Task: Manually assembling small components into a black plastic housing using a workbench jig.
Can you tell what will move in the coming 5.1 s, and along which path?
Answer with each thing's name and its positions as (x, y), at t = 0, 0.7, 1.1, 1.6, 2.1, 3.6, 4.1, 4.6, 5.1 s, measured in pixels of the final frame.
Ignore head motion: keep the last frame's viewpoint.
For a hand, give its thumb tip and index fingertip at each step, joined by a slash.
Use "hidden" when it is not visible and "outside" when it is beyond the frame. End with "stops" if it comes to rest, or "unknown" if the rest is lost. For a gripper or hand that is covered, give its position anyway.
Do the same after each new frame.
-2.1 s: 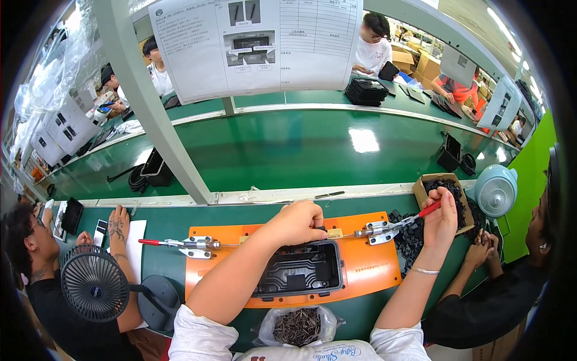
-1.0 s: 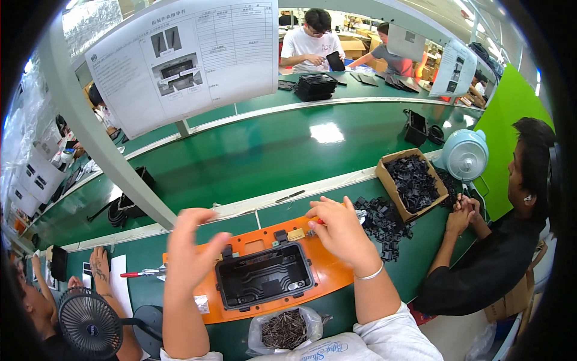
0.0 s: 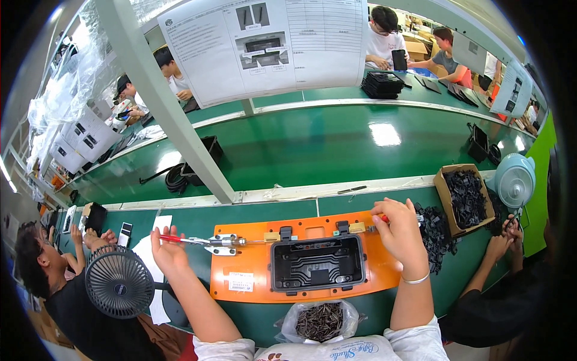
red-handled toggle clamp lever: (383, 218) (393, 217) (398, 216) (398, 216) (398, 216) (398, 216) (444, 192) (447, 216) (447, 216)
red-handled toggle clamp lever: (170, 238) (169, 232) (168, 229) (170, 231) hidden (236, 234) (169, 243) stops
left hand: (151, 229)/(156, 227) (154, 214)/(161, 219) stops
right hand: (377, 217)/(375, 215) (363, 220)/(370, 208) (290, 234)/(290, 223) (289, 235)/(290, 226) (287, 239)/(286, 221) (293, 253)/(293, 218) (407, 210)/(416, 188) (366, 249)/(381, 237) (360, 248)/(367, 224)

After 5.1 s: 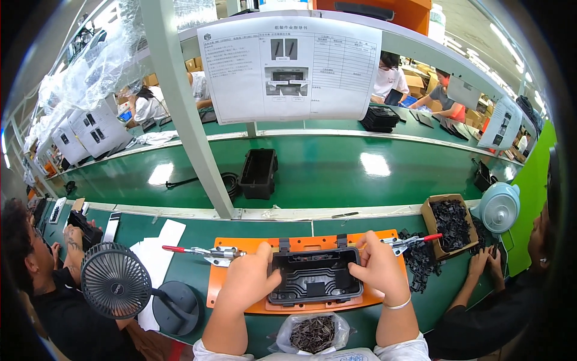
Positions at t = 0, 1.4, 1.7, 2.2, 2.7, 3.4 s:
black plastic housing: (315, 276) (326, 285) (319, 287) (290, 268) (302, 285) (305, 269)
left hand: (277, 274)/(269, 256) (273, 296)/(285, 270) (270, 300)/(263, 289) (238, 292)/(214, 288) (212, 310)/(228, 280) (203, 298)/(231, 242)
right hand: (352, 266)/(359, 245) (379, 278)/(375, 256) (376, 280)/(370, 256) (339, 289)/(354, 228) (351, 272)/(347, 232) (346, 253)/(340, 227)

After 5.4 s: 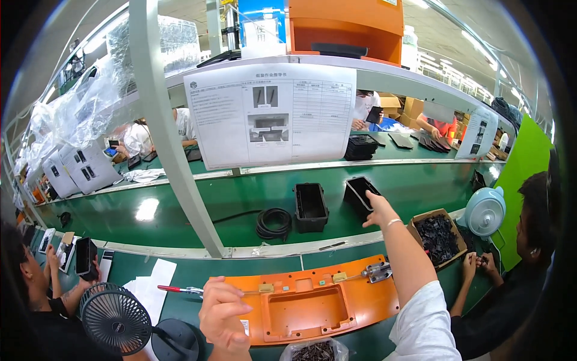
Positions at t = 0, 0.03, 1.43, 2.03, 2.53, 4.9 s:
black plastic housing: (362, 195) (365, 195) (392, 194) stops
black plastic housing: (311, 207) (311, 207) (283, 297) (308, 299) (308, 303) (310, 307)
left hand: (246, 339)/(246, 307) (249, 338)/(248, 307) (283, 337)/(242, 270) (300, 320)/(292, 295) (318, 343)/(305, 322) (319, 348)/(311, 327)
right hand: (366, 193)/(372, 204) (362, 191)/(372, 200) (319, 325)/(322, 299) (322, 323)/(323, 320) (311, 340)/(319, 324) (318, 342)/(317, 324)

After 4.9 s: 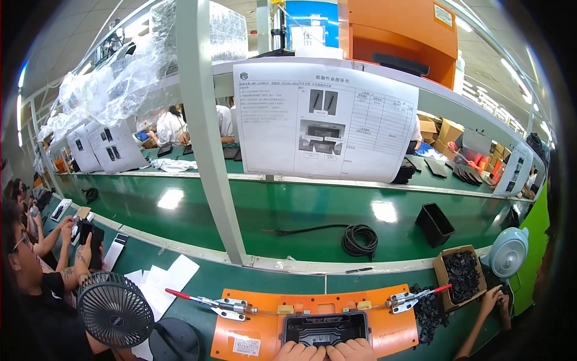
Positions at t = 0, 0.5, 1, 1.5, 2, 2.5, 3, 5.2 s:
right hand: outside/(329, 349) outside/(329, 349) outside/(329, 350) outside/(329, 350) outside/(330, 350) outside/(329, 350) (423, 313)/(423, 313) (433, 312)/(436, 308)

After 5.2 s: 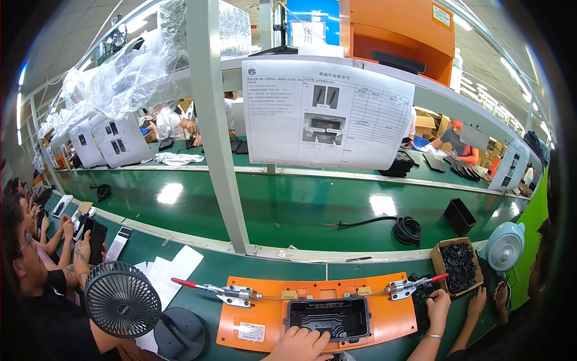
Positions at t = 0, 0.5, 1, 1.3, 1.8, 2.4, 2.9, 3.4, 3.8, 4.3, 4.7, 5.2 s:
small black plastic clips: hidden hidden hidden (451, 287) (456, 298) (414, 314) (344, 326) (348, 324) (348, 329) (359, 325) (354, 322) (354, 322)
right hand: (430, 302)/(433, 299) (432, 299)/(435, 297) (445, 288)/(446, 287) (458, 288)/(457, 280) (470, 286)/(462, 290) (354, 320)/(357, 318) (346, 330)/(345, 323) (350, 324)/(351, 318) (349, 327)/(351, 322) (349, 327)/(350, 325) (344, 328)/(346, 326) (344, 327)/(346, 326)

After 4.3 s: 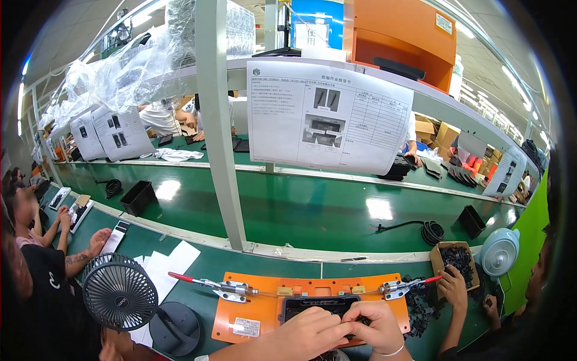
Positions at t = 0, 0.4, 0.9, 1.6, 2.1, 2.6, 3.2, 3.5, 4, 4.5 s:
small black plastic clips: (353, 323) (349, 320) (349, 320) (354, 322) (355, 320) (352, 317) (342, 311) (342, 308) (327, 313) (321, 307)
left hand: (345, 345)/(356, 326) (337, 339)/(352, 325) (335, 336)/(351, 324) (332, 329)/(350, 316) (341, 332)/(357, 313) (338, 323)/(345, 309) (330, 319)/(330, 311) (330, 319)/(327, 311) (333, 317)/(324, 310) (326, 311)/(319, 305)
right hand: (343, 325)/(345, 323) (339, 325)/(340, 324) (338, 325)/(341, 324) (338, 329)/(340, 323) (344, 322)/(345, 318) (339, 323)/(338, 313) (342, 322)/(338, 298) (346, 312)/(344, 293) (349, 305)/(351, 300) outside/(324, 355)

